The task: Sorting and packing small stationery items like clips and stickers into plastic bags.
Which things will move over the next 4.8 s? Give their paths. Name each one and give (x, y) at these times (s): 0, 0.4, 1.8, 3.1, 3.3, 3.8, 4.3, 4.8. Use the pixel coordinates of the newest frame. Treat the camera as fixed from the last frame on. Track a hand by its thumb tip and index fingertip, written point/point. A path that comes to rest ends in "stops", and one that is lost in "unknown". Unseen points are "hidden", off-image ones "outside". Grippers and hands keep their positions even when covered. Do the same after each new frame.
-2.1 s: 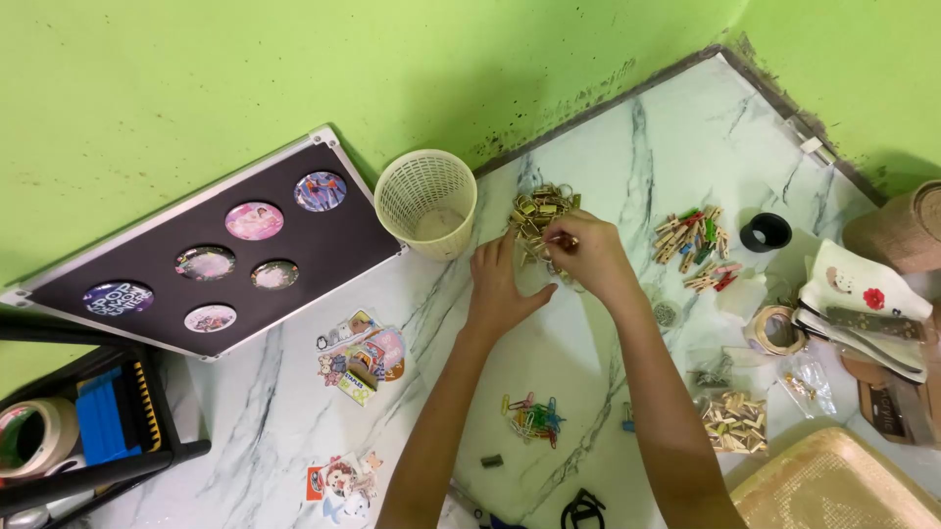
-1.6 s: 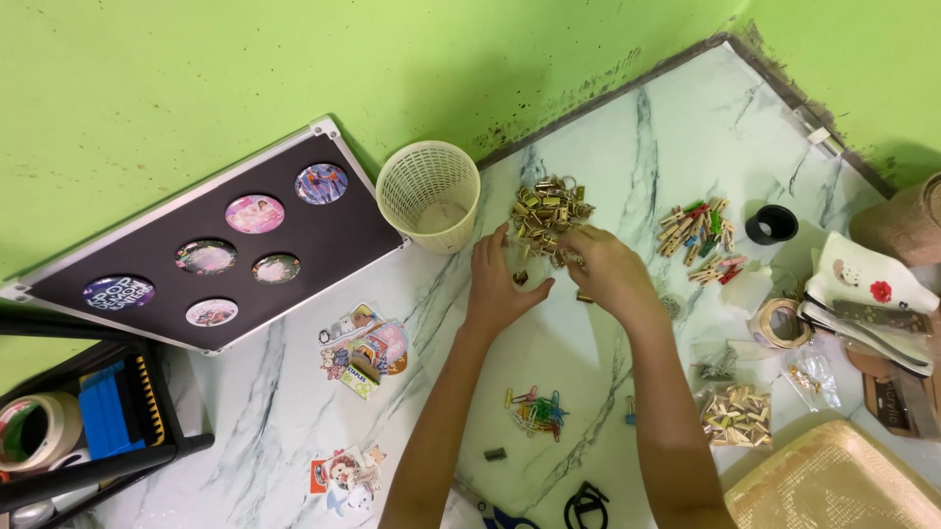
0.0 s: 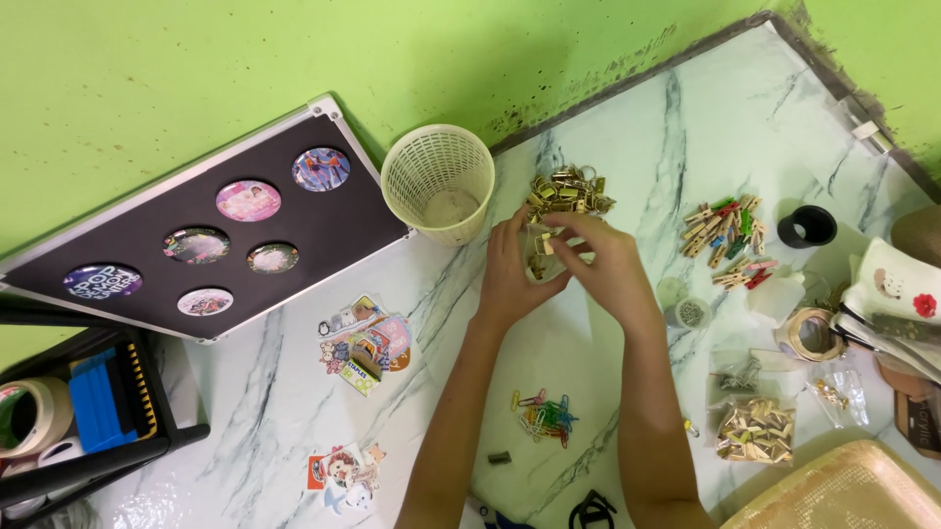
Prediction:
bunch of gold metal clips: (566, 201) (567, 196) (562, 198) (552, 227) (556, 231) (567, 214) (579, 219) (568, 208)
small clear plastic bag with label: (541, 256) (538, 254) (543, 254) (537, 252) (540, 252) (518, 262) (539, 268) (543, 265)
left hand: (568, 275)/(524, 205) (560, 274)/(521, 208) (559, 279)/(523, 206) (557, 277)/(516, 205) (557, 276)/(512, 204) (559, 284)/(480, 230) (562, 288)/(503, 234) (562, 288)/(509, 234)
right hand: (555, 243)/(550, 216) (561, 272)/(544, 220) (563, 233)/(560, 201) (557, 267)/(557, 251) (568, 277)/(565, 260) (539, 297)/(539, 286) (579, 271)/(592, 241) (570, 254)/(566, 234)

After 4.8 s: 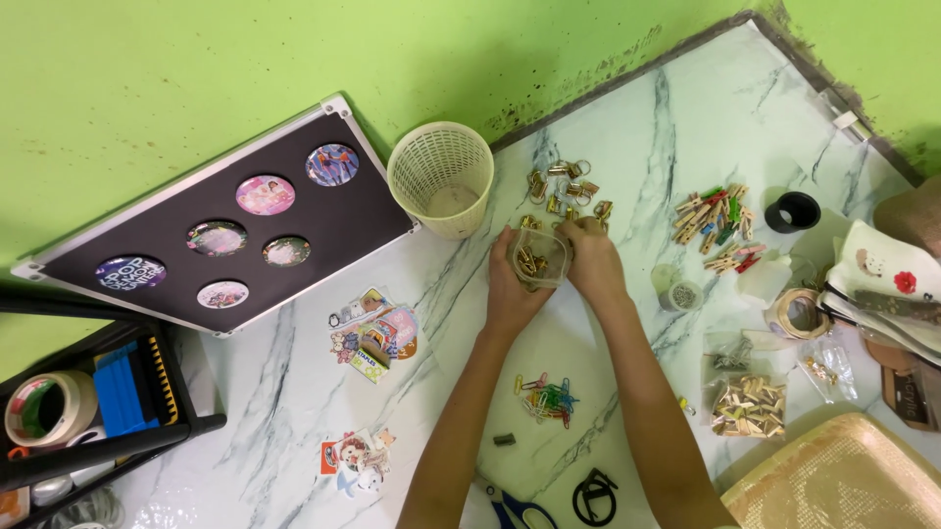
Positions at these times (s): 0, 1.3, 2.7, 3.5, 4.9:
bunch of gold metal clips: (560, 203) (554, 201) (547, 193) (549, 205) (525, 253)
small clear plastic bag with label: (538, 257) (534, 254) (513, 252) (520, 256) (523, 258)
left hand: (557, 279)/(505, 228) (554, 275)/(501, 227) (536, 265)/(479, 229) (541, 274)/(487, 228) (546, 274)/(492, 228)
right hand: (564, 246)/(559, 227) (569, 248)/(563, 228) (533, 239)/(526, 226) (538, 218)/(535, 205) (524, 244)/(520, 228)

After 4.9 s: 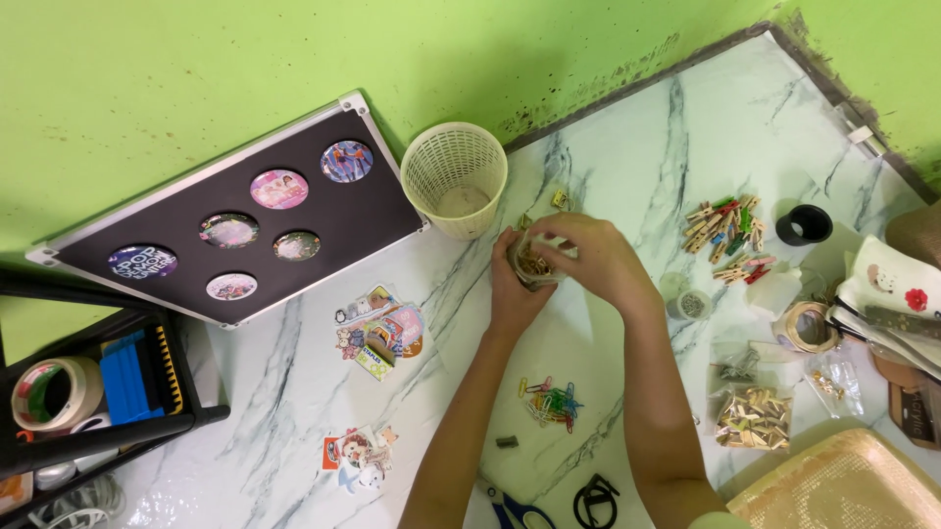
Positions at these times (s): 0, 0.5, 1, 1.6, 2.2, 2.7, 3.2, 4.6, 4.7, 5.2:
bunch of gold metal clips: (538, 256) (530, 259) (532, 259) (532, 260) (518, 264) (504, 289) (514, 320) (462, 403) stops
small clear plastic bag with label: (535, 260) (535, 259) (538, 257) (532, 260) (518, 264) (507, 294) (514, 322) (459, 398) stops
left hand: (558, 277)/(506, 229) (555, 273)/(500, 228) (556, 275)/(502, 229) (553, 276)/(503, 228) (547, 275)/(494, 231) (481, 298)/(470, 266) (498, 317)/(494, 299) (442, 380)/(439, 373) stops
right hand: (538, 247)/(534, 230) (532, 236)/(520, 219) (559, 287)/(556, 237) (570, 237)/(571, 218) (534, 286)/(541, 267) (529, 288)/(537, 284) (533, 327)/(528, 309) (458, 384)/(462, 380) (459, 384)/(463, 382) (462, 392)/(465, 388)

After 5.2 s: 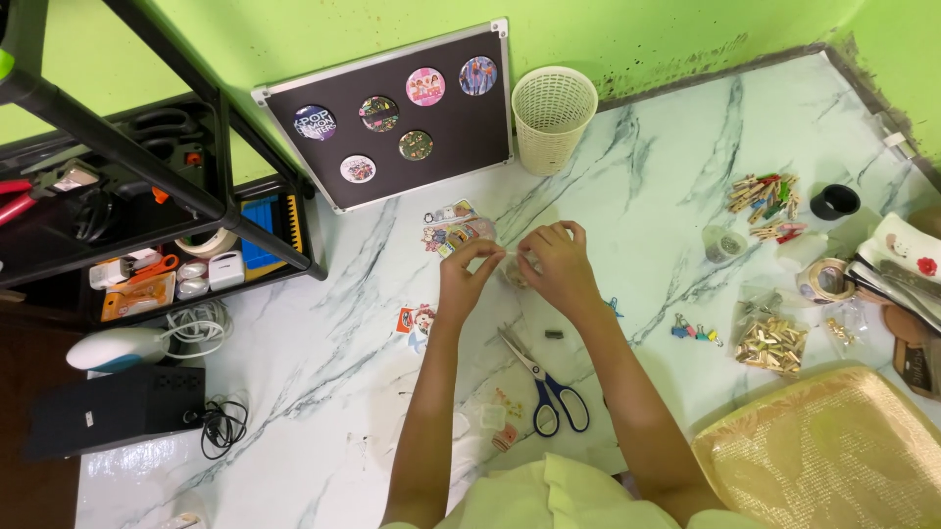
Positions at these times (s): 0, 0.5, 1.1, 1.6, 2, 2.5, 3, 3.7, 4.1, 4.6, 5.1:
bunch of gold metal clips: (515, 273) (514, 271) (522, 274) (529, 276) (541, 273) (543, 274) (545, 274) (533, 279) (530, 278) stops
small clear plastic bag with label: (512, 267) (511, 267) (521, 268) (531, 271) (542, 271) (556, 267) (549, 269) (535, 274) (530, 275) (523, 272) (524, 268)
left hand: (501, 256)/(498, 250) (498, 254)/(493, 251) (507, 256)/(504, 251) (518, 261)/(515, 252) (537, 262)/(538, 252) (549, 261)/(549, 255) (546, 260)/(542, 256) (539, 263)/(532, 254) (533, 260)/(526, 257) (514, 260)/(514, 248) (519, 263)/(504, 229)
right hand: (520, 257)/(524, 251) (513, 257)/(516, 249) (534, 258)/(537, 254) (555, 265)/(560, 257) (553, 264)/(557, 257) (569, 262)/(571, 256) (561, 264)/(567, 257) (545, 264)/(550, 255) (538, 261)/(541, 255) (531, 259)/(533, 253) (528, 252)/(533, 245)

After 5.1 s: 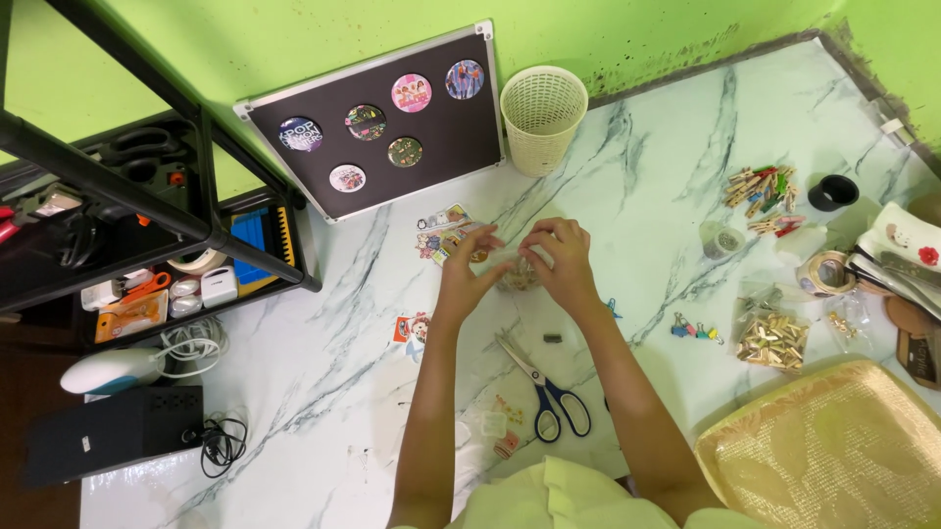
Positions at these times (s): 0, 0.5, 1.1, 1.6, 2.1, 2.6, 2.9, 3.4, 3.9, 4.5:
bunch of gold metal clips: (519, 273) (522, 274) (526, 274) (527, 271) (545, 280) (695, 311) (718, 311) (715, 302) (707, 305) (710, 294)
small clear plastic bag with label: (518, 269) (527, 264) (528, 261) (523, 262) (545, 280) (697, 308) (719, 309) (716, 301) (708, 303) (711, 294)
left hand: (512, 264)/(496, 229) (516, 262)/(512, 249) (511, 258)/(512, 251) (517, 265)/(511, 249) (538, 300)/(530, 262) (699, 307)/(674, 272) (715, 316)/(718, 283) (699, 322)/(713, 284) (692, 316)/(711, 280) (679, 355)/(682, 326)
right hand: (521, 252)/(526, 245) (532, 280)/(538, 253) (551, 252)/(544, 249) (528, 286)/(532, 245) (553, 296)/(572, 260) (739, 303)/(762, 302) (738, 323)/(769, 295) (708, 328)/(740, 293) (700, 333)/(734, 287) (704, 365)/(707, 339)

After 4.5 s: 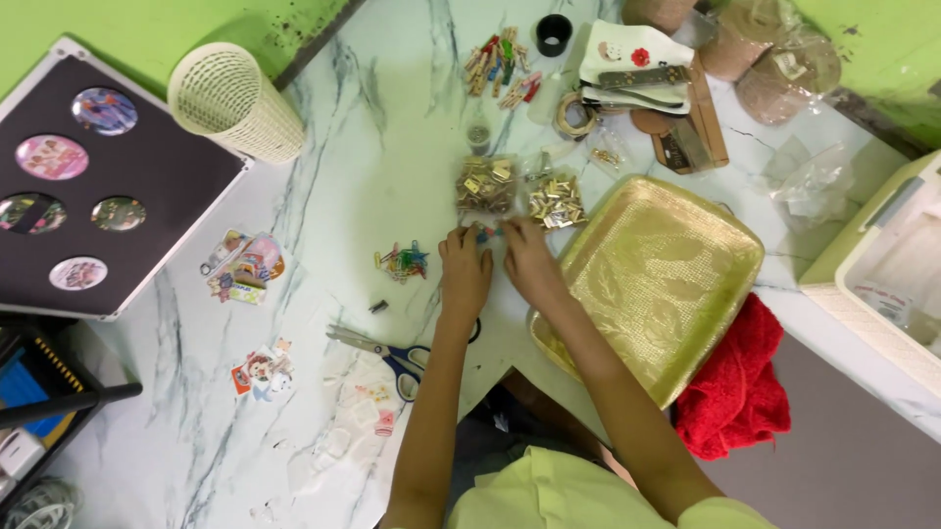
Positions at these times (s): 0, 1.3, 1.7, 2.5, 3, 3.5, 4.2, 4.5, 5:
empty clear plastic bag: (809, 182) (821, 151) (756, 160) (539, 219) (451, 241) (448, 230) (531, 181) (599, 178) (580, 134)
small white paper card: hidden (816, 174) (714, 173) (514, 212) (432, 238) (432, 228) (595, 193) (696, 213) (701, 221)
bunch of small colored binder clips: (487, 234) (515, 221) stops
left hand: (487, 254)/(475, 226) (757, 187)/(760, 164) (687, 166)/(689, 176) (501, 201)/(499, 195) (407, 219)/(415, 221) (414, 212)/(414, 212) (481, 167)/(485, 173) (552, 158)/(553, 163) (524, 119)/(526, 123)
right hand: (510, 251)/(502, 226) (788, 191)/(807, 172) (770, 196)/(785, 185) (570, 223)/(561, 206) (476, 222)/(472, 226) (467, 224)/(465, 212) (606, 201)/(602, 191) (704, 214)/(723, 204) (608, 163)/(619, 142)

